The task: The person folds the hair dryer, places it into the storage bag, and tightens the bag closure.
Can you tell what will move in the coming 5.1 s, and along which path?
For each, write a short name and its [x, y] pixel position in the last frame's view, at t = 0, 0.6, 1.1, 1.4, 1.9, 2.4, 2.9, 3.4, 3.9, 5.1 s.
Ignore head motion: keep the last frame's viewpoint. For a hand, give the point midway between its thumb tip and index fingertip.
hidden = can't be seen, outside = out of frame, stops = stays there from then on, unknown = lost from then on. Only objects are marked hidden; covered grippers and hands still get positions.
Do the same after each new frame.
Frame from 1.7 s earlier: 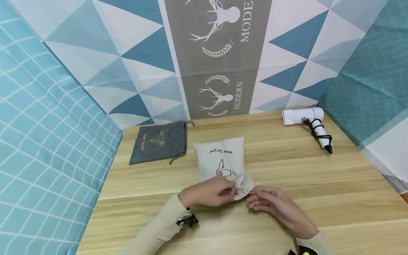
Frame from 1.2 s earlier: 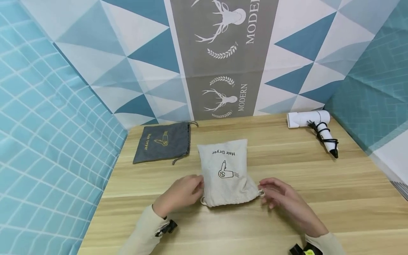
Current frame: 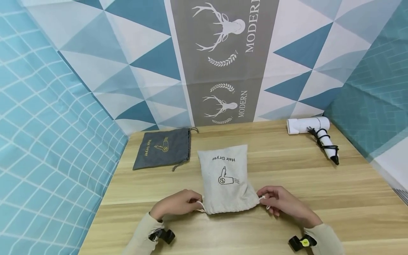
beige drawstring bag: [226, 180] [226, 178] [227, 176] [226, 174] [226, 170] [226, 166] [227, 165] [226, 164] [226, 163] [229, 163]
left hand: [195, 209] [192, 211] [193, 207] [186, 205] [179, 199] [173, 196] [165, 195] [158, 194] [164, 195] [165, 198]
right hand: [257, 201] [262, 197] [269, 191] [275, 187] [280, 182] [286, 179] [296, 178] [303, 180] [297, 175] [305, 173]

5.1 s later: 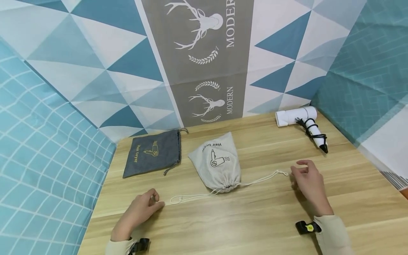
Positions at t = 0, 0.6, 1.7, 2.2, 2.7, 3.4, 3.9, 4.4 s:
white hair dryer with black cord: [304, 123] [304, 123] [304, 123] [306, 122] [306, 122] [301, 125] [295, 131] [286, 131]
left hand: [157, 204] [179, 201] [245, 187] [268, 148] [284, 134] [279, 122] [281, 130] [280, 126]
right hand: [294, 165] [332, 161] [314, 133] [314, 134] [316, 135] [313, 138] [313, 141] [308, 139]

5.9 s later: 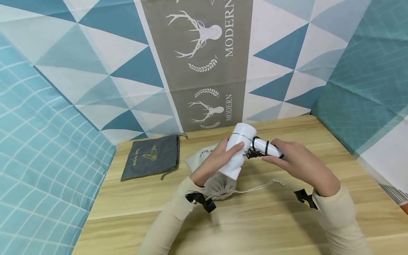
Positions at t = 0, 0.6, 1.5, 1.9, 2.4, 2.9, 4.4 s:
white hair dryer with black cord: [245, 149] [224, 168] [221, 174] [220, 174] [219, 175] [219, 176] [219, 180]
left hand: [237, 142] [215, 151] [217, 157] [214, 155] [212, 157] [211, 159] [209, 164]
right hand: [266, 158] [243, 172] [238, 180] [235, 181] stops

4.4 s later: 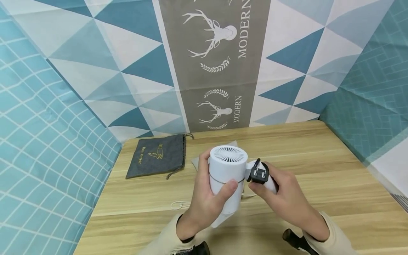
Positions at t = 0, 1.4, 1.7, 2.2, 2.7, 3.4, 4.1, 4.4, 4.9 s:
white hair dryer with black cord: [236, 181] [229, 191] [230, 192] [230, 196] [230, 196] [218, 185] [207, 190] [212, 188] [218, 185]
left hand: [228, 164] [222, 173] [221, 174] [217, 178] [218, 177] [199, 156] [183, 161] [188, 163] [178, 153]
right hand: [248, 182] [238, 190] [241, 191] [238, 188] [244, 185] [246, 188] [229, 212] [234, 209] [236, 202]

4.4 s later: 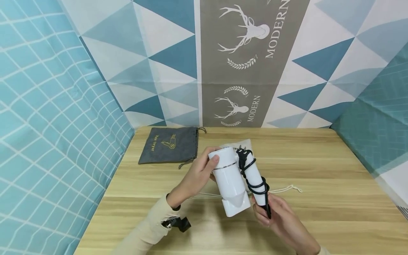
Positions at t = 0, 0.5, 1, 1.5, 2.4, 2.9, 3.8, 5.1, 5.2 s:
white hair dryer with black cord: [238, 181] [237, 179] [239, 178] [237, 181] [222, 199] [223, 199] [223, 191] [218, 192] [218, 192]
dark gray drawstring bag: [169, 145] [169, 145] [170, 150] [170, 151] [171, 153] [172, 151] [181, 158] [183, 166] [183, 165]
left hand: [216, 154] [200, 145] [191, 152] [191, 160] [187, 162] [179, 142] [186, 156] [191, 169] [190, 170]
right hand: [257, 202] [255, 196] [256, 195] [253, 196] [249, 210] [249, 209] [247, 210] [238, 204] [239, 203]

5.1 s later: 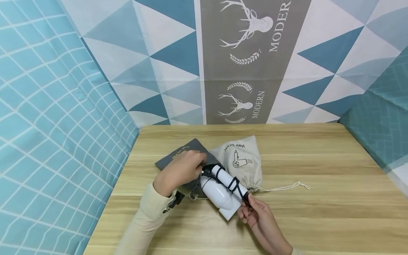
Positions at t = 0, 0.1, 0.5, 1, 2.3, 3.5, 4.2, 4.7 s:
white hair dryer with black cord: [223, 191] [223, 190] [223, 188] [220, 191] [222, 192] [217, 188] [214, 185] [215, 185]
dark gray drawstring bag: [187, 164] [187, 164] [187, 164] [192, 162] [198, 163] stops
left hand: [195, 167] [194, 168] [200, 165] [206, 168] [212, 172] [210, 172] [201, 173] [210, 168]
right hand: [243, 202] [245, 201] [240, 205] [235, 213] [241, 203] [231, 191] [230, 184] [225, 185]

